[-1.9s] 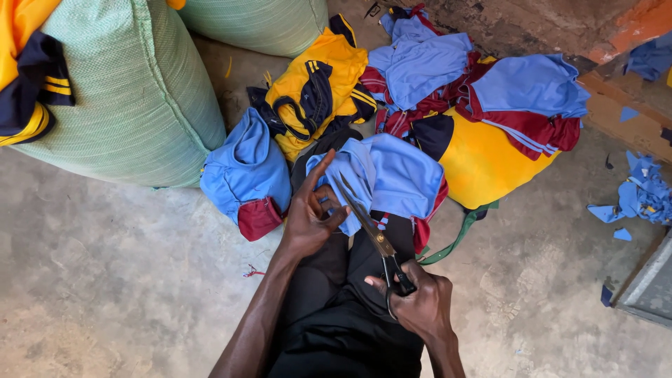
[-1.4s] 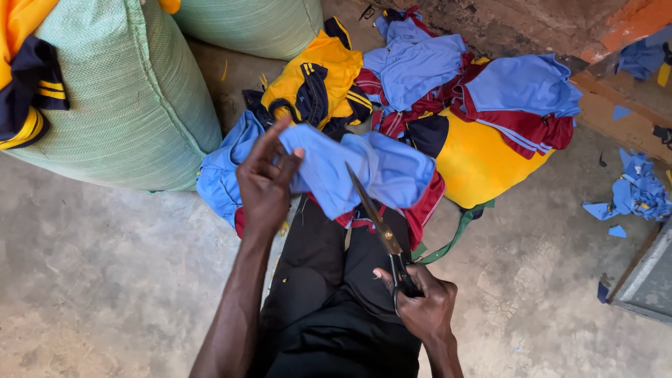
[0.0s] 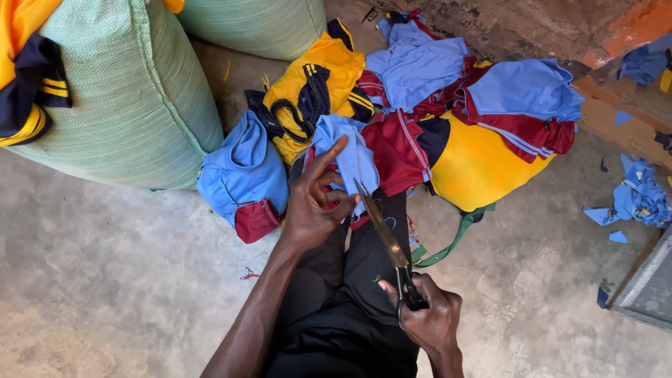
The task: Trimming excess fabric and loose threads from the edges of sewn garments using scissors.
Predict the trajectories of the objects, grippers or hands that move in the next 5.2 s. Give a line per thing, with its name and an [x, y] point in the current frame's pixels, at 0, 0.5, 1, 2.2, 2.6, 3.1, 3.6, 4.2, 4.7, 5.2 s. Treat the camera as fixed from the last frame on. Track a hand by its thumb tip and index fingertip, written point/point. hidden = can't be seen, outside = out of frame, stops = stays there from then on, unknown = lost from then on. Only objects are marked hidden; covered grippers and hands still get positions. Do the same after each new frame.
black-handled scissors: [395, 250] [391, 242] [395, 211] [399, 202] [395, 201] [392, 209] [394, 206] [395, 209] stops
light blue and maroon shirt: [365, 160] [365, 160] [368, 155] [382, 161] [377, 161] stops
left hand: [359, 195]/[341, 140] [369, 205]/[355, 145] [366, 152]/[363, 117] [379, 160]/[371, 116] [371, 155]/[360, 119] [359, 150]/[353, 124] [366, 163]/[356, 133] [367, 173]/[352, 133] [376, 173]/[362, 134] [372, 175]/[358, 137]
right hand: [385, 286]/[409, 292] [374, 281]/[406, 286] [379, 248]/[405, 256] [381, 239]/[411, 251] [378, 240]/[414, 246] [380, 247]/[409, 253] [382, 244]/[412, 248] [378, 248]/[414, 253] [384, 249]/[410, 261] [384, 248]/[411, 260]

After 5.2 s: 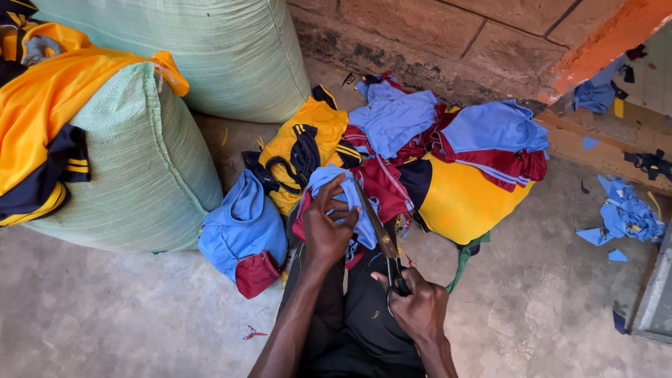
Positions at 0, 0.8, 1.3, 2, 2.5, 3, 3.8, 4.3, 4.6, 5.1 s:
black-handled scissors: [385, 239] [386, 196] [386, 197] [412, 207] [555, 179] [405, 186] [365, 238] [358, 247] [359, 242] [362, 243]
light blue and maroon shirt: [357, 196] [354, 197] [357, 197] [358, 207] [406, 213] [347, 205] [347, 201] stops
left hand: [357, 210]/[340, 178] [369, 235]/[364, 217] [372, 237]/[368, 224] [348, 217]/[354, 202] [338, 177]/[339, 166] [294, 181]/[297, 181] [292, 193]/[298, 198] [286, 192]/[288, 209] [298, 189]/[296, 204] [287, 190]/[290, 200]
right hand: [376, 276]/[402, 285] [379, 237]/[394, 240] [392, 245]/[396, 239] [404, 249]/[409, 246] [493, 217]/[509, 225] [383, 227]/[428, 253] [389, 279]/[390, 264] [385, 274]/[390, 275] [383, 272]/[389, 270] [382, 281]/[384, 274]

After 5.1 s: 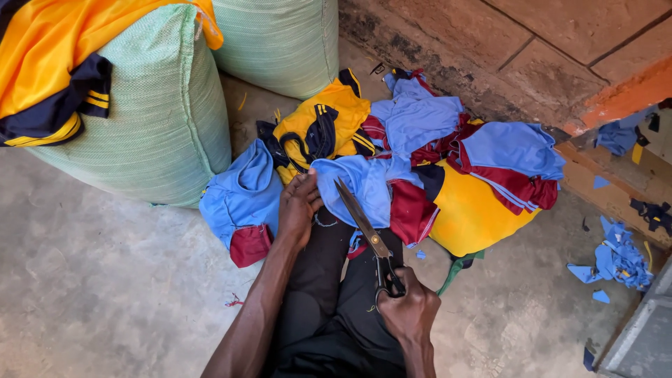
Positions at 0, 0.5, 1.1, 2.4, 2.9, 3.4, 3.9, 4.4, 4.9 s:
black-handled scissors: [376, 240] [380, 239] [380, 252] [428, 199] [442, 211] [429, 220] [535, 240] [466, 239] [415, 214]
light blue and maroon shirt: [370, 192] [372, 192] [372, 195] [391, 209] [395, 217] [394, 224] [383, 191] [362, 206] [351, 207]
left hand: [313, 172]/[314, 184] [333, 186]/[325, 181] [329, 193]/[328, 175] [399, 265]/[403, 250] [412, 312]/[416, 297] [411, 184]/[406, 188] [307, 154]/[305, 165] [293, 174]/[291, 190] [264, 167]/[275, 195]
right hand: [389, 282]/[393, 275] [398, 281]/[402, 270] [399, 285]/[404, 284] [411, 237]/[419, 239] [402, 244]/[416, 251] [405, 252]/[413, 251] [498, 267]/[506, 267] [461, 283]/[467, 278] [398, 261]/[408, 261]

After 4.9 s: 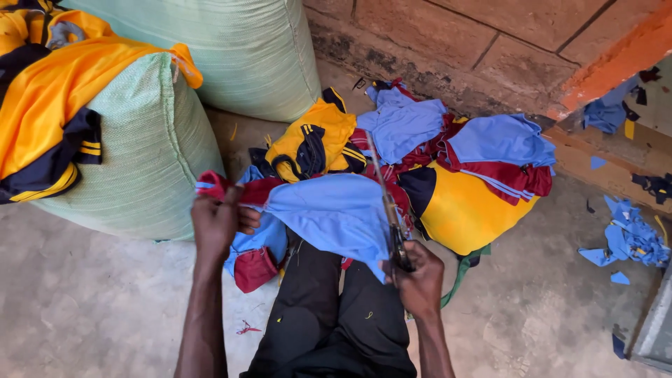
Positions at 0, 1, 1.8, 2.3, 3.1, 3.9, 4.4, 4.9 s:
black-handled scissors: [392, 212] [443, 222] [456, 231] [438, 255] [345, 290] [340, 289] stops
light blue and maroon shirt: [328, 213] [345, 222] [348, 219] [349, 212] [364, 217] [368, 233] [369, 212] [383, 213]
left hand: [241, 187]/[254, 211] [286, 203]/[283, 222] [293, 175]/[282, 152] [404, 279]/[401, 245] [342, 220]/[318, 224] [339, 312]/[338, 303] unknown
right hand: [382, 259]/[391, 258] [424, 250]/[443, 269] [429, 274]/[442, 275] [430, 293]/[432, 287] [381, 325]/[377, 306] [332, 246]/[326, 250] [318, 279]/[314, 280] [298, 276]/[294, 274]

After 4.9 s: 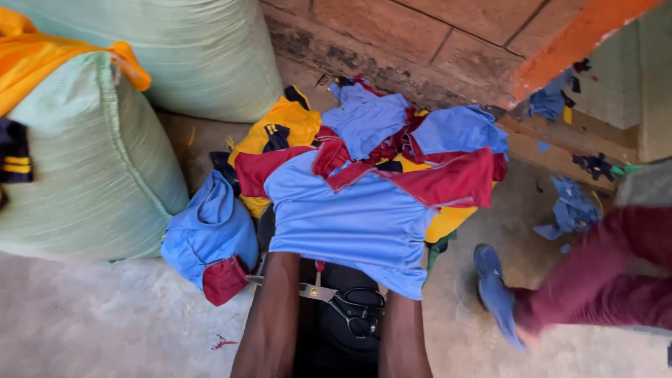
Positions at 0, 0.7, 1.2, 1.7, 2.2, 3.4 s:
light blue and maroon shirt: [355, 215] [336, 220] [301, 184] [318, 212] stops
right hand: [271, 289]/[266, 286] [363, 200]/[367, 203] [419, 197]/[421, 185] [400, 225]/[420, 213] [339, 236]/[323, 217] [327, 262]/[321, 248]

